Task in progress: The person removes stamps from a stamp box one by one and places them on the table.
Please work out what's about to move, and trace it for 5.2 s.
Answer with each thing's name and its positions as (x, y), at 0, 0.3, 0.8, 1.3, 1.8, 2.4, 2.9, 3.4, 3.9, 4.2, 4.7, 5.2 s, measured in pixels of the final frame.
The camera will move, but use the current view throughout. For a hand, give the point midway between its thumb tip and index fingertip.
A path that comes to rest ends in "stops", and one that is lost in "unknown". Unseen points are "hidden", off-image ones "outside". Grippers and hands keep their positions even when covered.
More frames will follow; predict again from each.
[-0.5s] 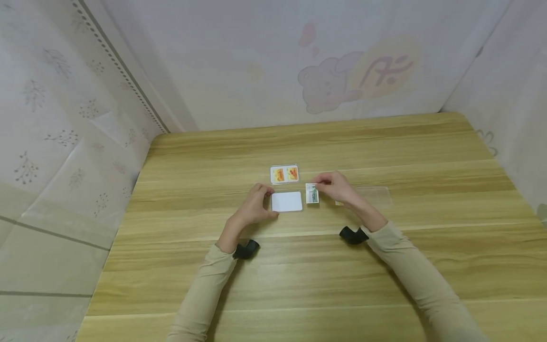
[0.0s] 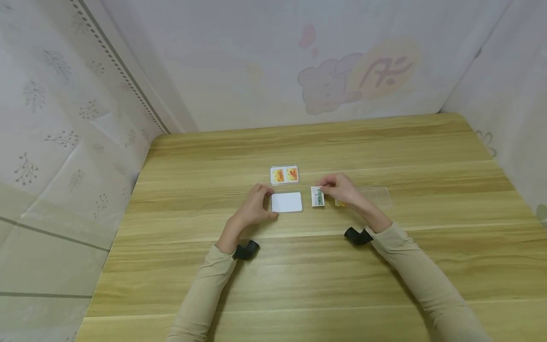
left hand: (268, 206) (269, 206) (269, 205) (268, 205) (269, 205) (270, 204) (283, 198) (304, 196) (326, 196) (339, 195) (353, 194) (357, 197)
right hand: (313, 189) (315, 192) (316, 193) (316, 193) (316, 193) (319, 189) (325, 189) (338, 190) (354, 190) (364, 192) (373, 195) (377, 196)

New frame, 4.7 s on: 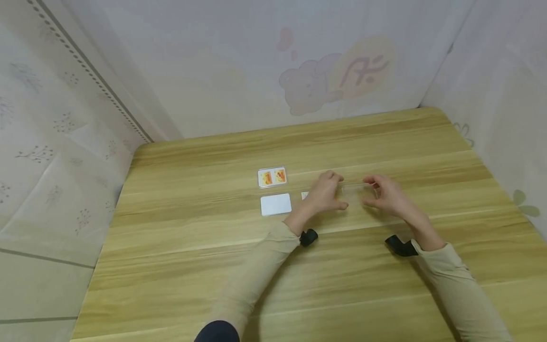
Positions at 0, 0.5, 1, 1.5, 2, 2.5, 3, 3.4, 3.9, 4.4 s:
clear plastic lid: (360, 195) (360, 194) (360, 194) (359, 194) (351, 193) (338, 194) (324, 195) (311, 196) (299, 197) (288, 199)
left hand: (340, 192) (344, 195) (346, 197) (345, 195) (337, 193) (324, 195) (310, 196) (297, 198) (284, 201) (274, 202)
right hand: (359, 192) (363, 193) (363, 193) (363, 195) (356, 194) (342, 194) (328, 195) (315, 195) (302, 198) (292, 199)

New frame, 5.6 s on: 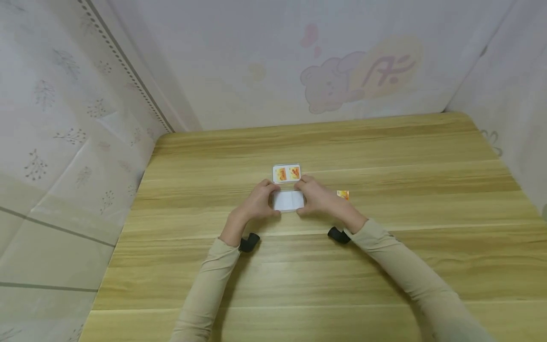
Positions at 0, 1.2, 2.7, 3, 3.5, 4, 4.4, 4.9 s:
left hand: (273, 203) (273, 201) (271, 175) stops
right hand: (290, 201) (288, 200) (288, 172) stops

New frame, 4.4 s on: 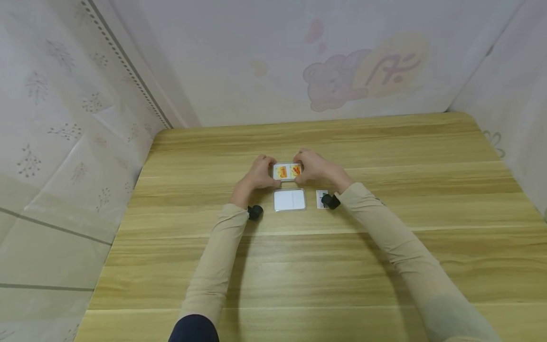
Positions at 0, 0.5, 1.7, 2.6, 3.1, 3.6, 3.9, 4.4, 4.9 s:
clear plastic lid: (288, 171) (288, 171) (288, 170) (304, 166) (320, 166) (334, 167) (341, 167) (350, 168) (358, 169)
right hand: (288, 173) (288, 173) (289, 170) (305, 167) (320, 166) (334, 167) (342, 168) (351, 168) (361, 168)

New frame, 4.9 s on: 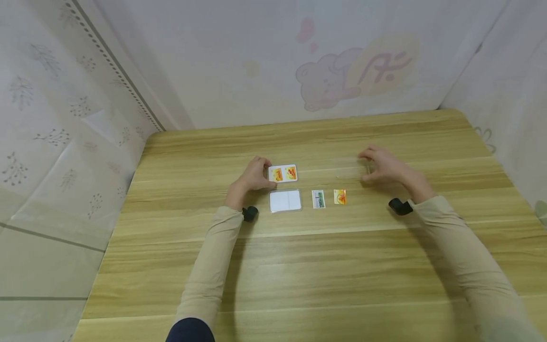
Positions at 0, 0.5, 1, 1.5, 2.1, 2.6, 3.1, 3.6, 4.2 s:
clear plastic lid: (353, 168) (361, 168) (364, 170) stops
right hand: (356, 167) (364, 169) (367, 171) (368, 170) (367, 170) (367, 168) (360, 165) (349, 163) (332, 163)

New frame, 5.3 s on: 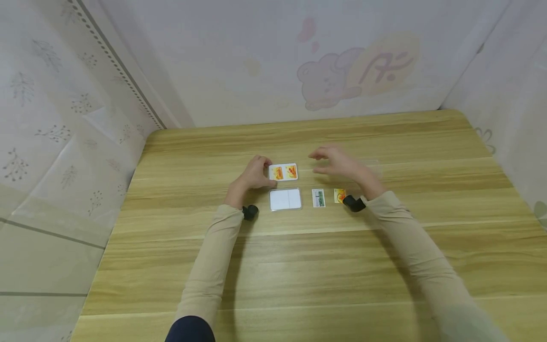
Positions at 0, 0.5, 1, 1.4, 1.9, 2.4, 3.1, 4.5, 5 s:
orange and yellow stamp: (291, 172) (291, 172) (291, 172) (291, 172) (291, 171) (291, 171) (291, 171) (296, 169) (304, 167)
right hand: (305, 164) (294, 166) (287, 168) (284, 169) (283, 171) (283, 169) (285, 170) (291, 162) (299, 160)

